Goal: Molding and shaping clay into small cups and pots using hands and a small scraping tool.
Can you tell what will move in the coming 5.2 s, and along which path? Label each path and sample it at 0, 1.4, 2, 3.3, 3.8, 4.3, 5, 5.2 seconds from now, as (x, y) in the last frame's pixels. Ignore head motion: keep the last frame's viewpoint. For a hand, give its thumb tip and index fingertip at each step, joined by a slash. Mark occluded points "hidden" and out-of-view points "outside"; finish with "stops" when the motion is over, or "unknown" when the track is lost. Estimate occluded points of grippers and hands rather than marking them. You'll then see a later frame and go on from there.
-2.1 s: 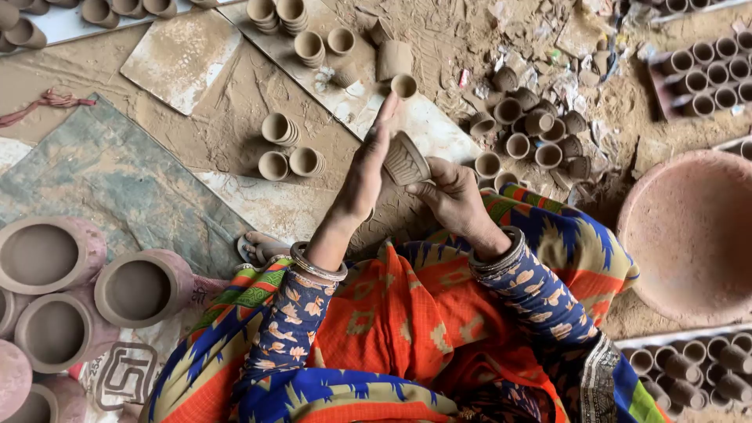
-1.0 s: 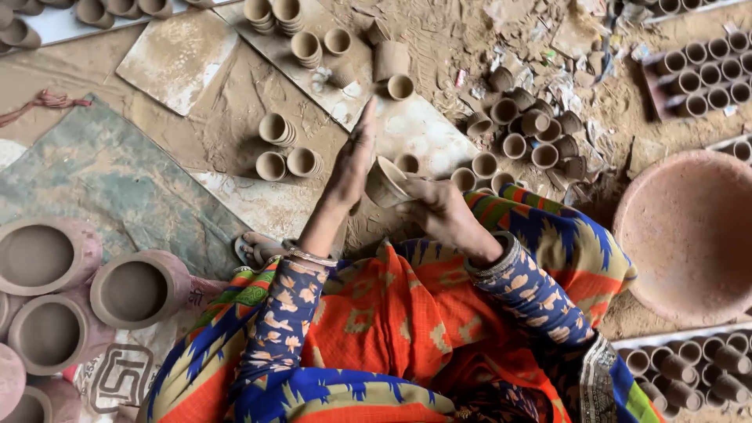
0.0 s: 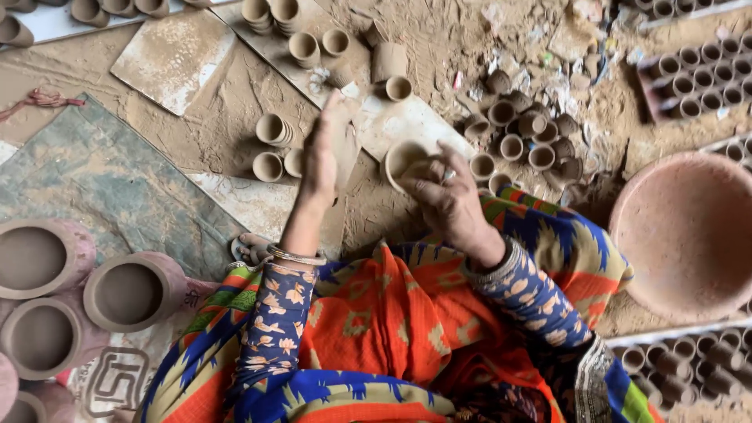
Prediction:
small ribbed clay cup: (407, 166) (299, 158) stops
small ribbed clay cup: hidden hidden hidden (440, 207) (435, 163) (431, 142) (481, 140) (483, 149)
flat clay-covered scraping sheet: (345, 141) hidden hidden (401, 209) (407, 176) (402, 165) (378, 95) (355, 84)
left hand: (326, 111)/(338, 92) (286, 156)/(280, 158) (259, 148)/(268, 148) (431, 228)/(427, 229) (396, 155)/(411, 153) (381, 143)/(398, 128) (337, 96)/(359, 62) (309, 100)/(329, 70)
right hand: (416, 192)/(402, 182) (432, 184)/(438, 167) (447, 178)/(450, 165) (525, 144)/(522, 135) (460, 137)/(456, 131) (460, 139)/(443, 127) (515, 123)/(466, 123) (508, 124)/(450, 143)

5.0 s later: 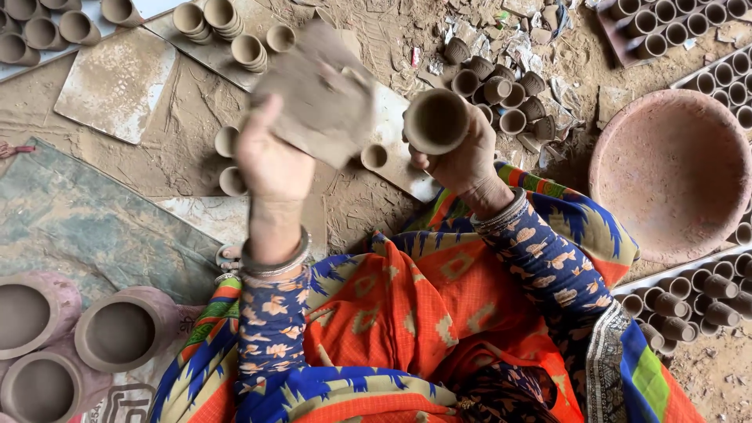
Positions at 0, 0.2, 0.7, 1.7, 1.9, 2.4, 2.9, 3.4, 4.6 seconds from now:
flat clay-covered scraping sheet: (317, 94) (287, 89) (467, 180) (378, 192) (378, 192) (379, 190) (405, 161) (396, 171) (368, 183)
left hand: (273, 103)/(292, 64) (240, 114)/(257, 78) (496, 213)/(496, 150) (455, 235)/(456, 208) (408, 163)/(423, 144) (479, 234)/(483, 203) (401, 138)/(420, 130) (389, 142)/(402, 128) (449, 207)/(460, 179)
right hand: (466, 98)/(419, 106) (460, 101)/(406, 130) (408, 132)/(392, 120) (428, 182)/(431, 191) (422, 176)/(426, 187) (418, 156)/(446, 158) (417, 170)/(409, 174) (400, 192)/(402, 183) (410, 178)/(413, 179)

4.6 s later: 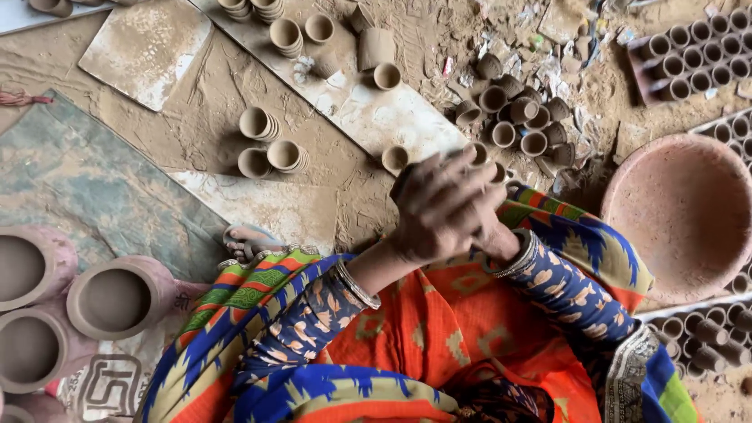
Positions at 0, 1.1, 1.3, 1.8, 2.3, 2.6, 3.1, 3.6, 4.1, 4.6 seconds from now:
small ribbed clay cup: hidden hidden hidden (449, 183) (472, 175) (462, 171) (469, 168) (453, 153) (446, 177) (450, 164)
flat clay-covered scraping sheet: (407, 183) (400, 181) (402, 187) (386, 155) (420, 89) (426, 105) (431, 157) (435, 186) (400, 161) (440, 182)
left hand: (488, 218)/(503, 191) (430, 139)/(449, 135) (434, 133)/(453, 128) (387, 127)/(393, 132) (410, 141)/(414, 86) (438, 171)/(449, 122) (457, 195)/(466, 206) (446, 167)/(458, 170) (445, 204)/(453, 189) (466, 185)/(462, 174)
right hand: (437, 183)/(436, 184) (430, 197)/(422, 172) (432, 191)/(425, 178) (470, 146)/(435, 157) (486, 134)/(450, 162) (498, 138)/(456, 138) (497, 145)/(460, 148) (458, 137)/(449, 134) (462, 141)/(439, 159) (474, 135)/(449, 144)

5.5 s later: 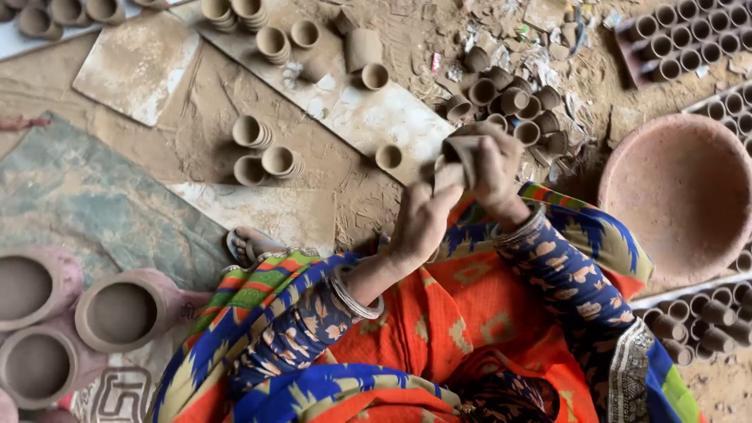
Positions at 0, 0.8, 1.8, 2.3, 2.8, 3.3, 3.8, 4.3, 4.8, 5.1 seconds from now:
small ribbed clay cup: (463, 160) (445, 162) (465, 160) (465, 151) (457, 170) (458, 169) (449, 152) (451, 170) (492, 144) (495, 104)
flat clay-covered scraping sheet: (448, 174) (386, 158) (415, 162) (450, 169) (438, 188) (437, 184) (441, 176) (437, 189) (388, 130) (350, 125)
left hand: (456, 184)/(469, 180) (429, 191)/(440, 172) (470, 191)/(485, 165) (459, 185)/(466, 194) (453, 191)/(454, 164) (462, 201)/(467, 183) (453, 173)/(462, 162) (469, 208)/(467, 197) (378, 124)/(391, 82) (348, 116)/(351, 95)
right hand: (487, 136)/(459, 130) (457, 128)/(442, 144) (483, 123)/(454, 134) (480, 140)/(462, 130) (466, 143)/(453, 153) (467, 139)/(453, 155) (460, 140)/(445, 137) (459, 141)/(455, 157) (523, 106)/(473, 125) (470, 125)/(488, 90)

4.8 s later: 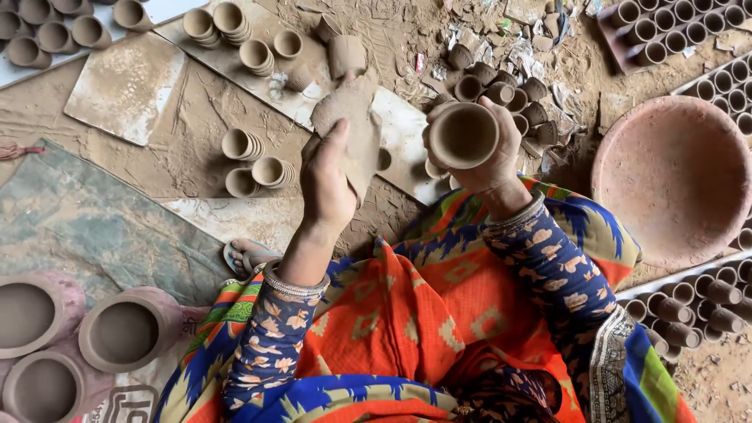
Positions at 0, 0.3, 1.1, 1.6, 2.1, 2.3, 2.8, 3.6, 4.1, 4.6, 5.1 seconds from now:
small ribbed clay cup: (463, 135) (459, 95) (399, 149) (452, 153) (449, 161) (445, 168) (450, 158) (444, 156) (438, 163) (439, 156) (442, 150)
flat clay-covered scraping sheet: (353, 129) (324, 128) (381, 120) (341, 125) (344, 126) (348, 130) (384, 132) (388, 161) (410, 183) (418, 180) (422, 172)
left hand: (341, 124)/(352, 82) (320, 119)/(324, 98) (355, 132)/(373, 117) (316, 119)/(329, 101) (323, 126)/(337, 109) (323, 131)/(343, 129) (401, 190)/(418, 150) (446, 183)/(455, 167) (441, 189)/(450, 174) stops
right hand: (489, 95)/(442, 117) (438, 118)/(450, 82) (408, 162)/(402, 124) (470, 104)/(424, 130) (457, 115)/(415, 144) (459, 125)/(411, 149) (482, 120)/(431, 126) (461, 138)/(437, 142) (457, 144)/(431, 148) (455, 135)/(428, 142) (460, 134)/(432, 133)

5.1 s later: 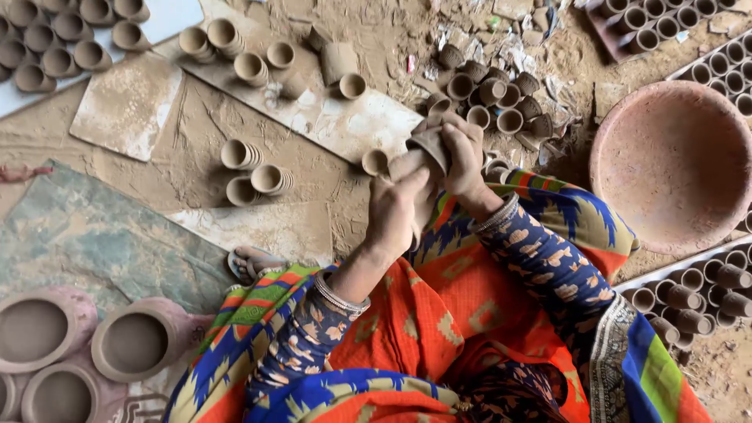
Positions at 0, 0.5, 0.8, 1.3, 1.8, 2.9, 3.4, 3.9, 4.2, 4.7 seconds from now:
small ribbed clay cup: (430, 150) (423, 157) (429, 151) (426, 152) (458, 162) (442, 164) (428, 155) (418, 161) (424, 171) (424, 166)
flat clay-covered scraping sheet: (412, 174) (376, 172) (417, 180) (409, 180) (329, 156) (390, 152) (412, 179) (412, 193) (370, 165) (399, 190)
left hand: (434, 183)/(439, 168) (432, 187)/(432, 175) (432, 186)/(441, 168) (427, 185)/(436, 173) (325, 146)/(325, 118) (402, 190)/(415, 160) (442, 195)/(442, 175) (431, 192)/(434, 165) (420, 192)/(425, 177) (433, 189)/(432, 167)
right hand: (447, 133)/(419, 135) (438, 138)/(416, 144) (446, 136)/(420, 139) (434, 136)/(425, 136) (468, 120)/(431, 143) (467, 124)/(419, 137) (451, 135)/(422, 134) (422, 140)/(412, 141) (427, 139)/(413, 155) (430, 143)/(424, 149)

